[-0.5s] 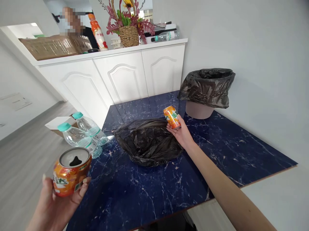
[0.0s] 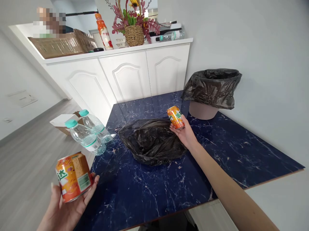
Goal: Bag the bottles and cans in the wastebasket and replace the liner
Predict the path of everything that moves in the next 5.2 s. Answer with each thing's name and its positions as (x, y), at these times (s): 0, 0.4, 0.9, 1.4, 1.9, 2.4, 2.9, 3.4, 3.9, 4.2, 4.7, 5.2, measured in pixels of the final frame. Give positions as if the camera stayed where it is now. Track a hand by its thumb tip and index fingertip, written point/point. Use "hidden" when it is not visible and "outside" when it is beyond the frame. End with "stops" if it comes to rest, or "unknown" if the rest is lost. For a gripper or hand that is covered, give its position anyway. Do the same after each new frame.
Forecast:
orange soda can: (74, 176) (79, 175) (85, 163) (89, 159) stops
orange soda can: (176, 117) (175, 118) (175, 116) (165, 124) (160, 131) (127, 136) (113, 138) (111, 136) stops
loose black trash bag: (152, 141) (152, 141) (152, 141) (152, 141) (152, 146) (171, 134) (170, 136) (168, 135) (167, 136) (169, 142) (190, 152) (196, 160)
left hand: (59, 179)/(81, 167) (84, 178)/(90, 168) (101, 165)/(91, 158) (102, 167)/(68, 166) (150, 157)/(143, 140) (162, 154)/(162, 142) (163, 156)/(160, 142) (155, 154)/(158, 143) (161, 162)/(174, 160) (167, 179)/(177, 168) (172, 166)/(174, 155) (167, 164)/(169, 161)
right hand: (182, 116)/(175, 119) (181, 116)/(175, 119) (174, 121)/(175, 117) (166, 131)/(162, 126) (161, 142)/(158, 134) (123, 151)/(126, 136) (112, 149)/(116, 137) (130, 138)/(127, 129) (163, 135)/(173, 126) (176, 138)/(182, 131) (208, 151)/(213, 146) (226, 156)/(223, 151)

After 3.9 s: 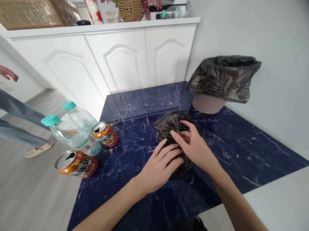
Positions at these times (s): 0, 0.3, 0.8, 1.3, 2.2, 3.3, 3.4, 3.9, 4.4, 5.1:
loose black trash bag: (178, 135) (182, 142) (204, 153) (214, 163) (229, 159) (190, 168) (188, 166) (185, 152) (176, 154) (185, 156)
left hand: (169, 164)/(184, 161) (178, 184)/(193, 173) (182, 168)/(184, 156) (177, 166)/(180, 164) (148, 132)/(143, 129) (161, 141)/(160, 136) (154, 137)/(155, 133) (135, 129)/(125, 115) (158, 154)/(153, 131) (155, 157)/(150, 132)
right hand: (172, 132)/(179, 122) (188, 136)/(192, 127) (223, 150)/(224, 144) (244, 156)/(235, 149) (276, 151)/(274, 138) (192, 176)/(184, 168) (194, 171)/(188, 163) (228, 159)/(242, 144) (175, 175)/(176, 144) (153, 153)/(157, 133)

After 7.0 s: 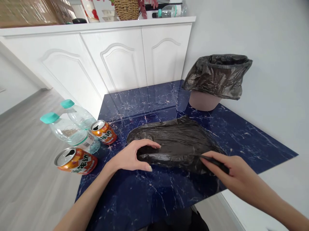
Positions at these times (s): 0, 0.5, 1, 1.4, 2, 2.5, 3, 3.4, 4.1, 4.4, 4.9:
loose black trash bag: (176, 146) (176, 135) (177, 134) (177, 133) (175, 138) (177, 139) (176, 136) (177, 134) (168, 148) (166, 145) (170, 145)
left hand: (155, 170)/(160, 148) (150, 139)/(147, 131) (146, 140)/(141, 130) (145, 139)/(139, 131) (159, 160)/(163, 148) (167, 157)/(175, 144) (161, 154)/(164, 138) (159, 153)/(163, 137) (157, 147)/(157, 138) (152, 142)/(150, 135) (146, 134)/(145, 132)
right hand: (202, 162)/(194, 159) (192, 129)/(194, 110) (173, 132)/(173, 123) (184, 129)/(184, 118) (174, 137)/(160, 135) (170, 141)/(169, 122) (166, 137)/(170, 126) (169, 153)/(166, 143) (175, 153)/(170, 138) (165, 156)/(165, 140) (160, 170)/(158, 155)

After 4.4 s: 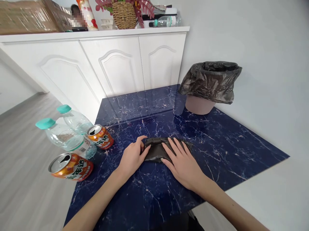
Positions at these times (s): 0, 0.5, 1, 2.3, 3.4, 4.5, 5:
loose black trash bag: (163, 149) (166, 150) (178, 140) (228, 126) stops
left hand: (149, 147)/(147, 139) (143, 139)/(142, 136) (139, 136)/(141, 137) (143, 139)/(145, 141) (150, 153)/(148, 156) (150, 153)/(147, 159) (149, 153)/(147, 159)
right hand: (162, 161)/(162, 144) (157, 174)/(155, 159) (167, 158)/(169, 145) (198, 131)/(198, 119) (162, 128)/(157, 124) (163, 128)/(158, 124) unknown

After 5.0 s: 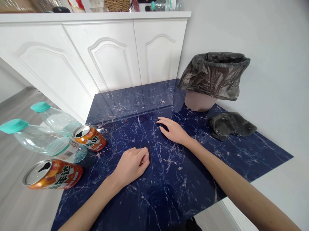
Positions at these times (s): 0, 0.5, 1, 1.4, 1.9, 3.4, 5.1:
pink wastebasket with black liner: (212, 80) (212, 80) (212, 80) (208, 81) (199, 85) (163, 129) (162, 130)
clear bottle with teal cap: (60, 121) (60, 121) (60, 121) (60, 121) (60, 121) (60, 121) (150, 114)

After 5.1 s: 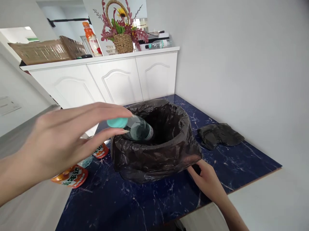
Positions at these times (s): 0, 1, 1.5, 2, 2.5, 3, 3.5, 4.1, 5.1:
orange soda can: (100, 151) (100, 151) (100, 151) (100, 151) (100, 151) (100, 151) (94, 145) (92, 150) (148, 143)
pink wastebasket with black liner: (154, 140) (146, 144) (146, 148) (147, 145) (146, 146) (146, 146) (146, 146) (145, 160) (150, 166)
clear bottle with teal cap: (134, 128) (134, 137) (134, 137) (134, 137) (134, 137) (134, 137) (134, 137) (134, 137) hidden
clear bottle with teal cap: (85, 160) (74, 153) hidden hidden hidden hidden hidden hidden hidden
left hand: (126, 131)/(128, 118) (80, 142)/(76, 128) (75, 148)/(81, 138) (58, 131)/(69, 138) (72, 130)/(85, 132) (94, 144)/(97, 132) (100, 145)/(100, 134) (101, 149)/(101, 136) (144, 134)/(138, 90)
right hand: (188, 163)/(183, 160) (188, 163)/(186, 167) (188, 164)/(185, 165) (188, 164)/(184, 162) (188, 165)/(185, 164) (187, 164)/(185, 165) (188, 164)/(186, 166) (187, 164)/(185, 163) (187, 163)/(184, 162)

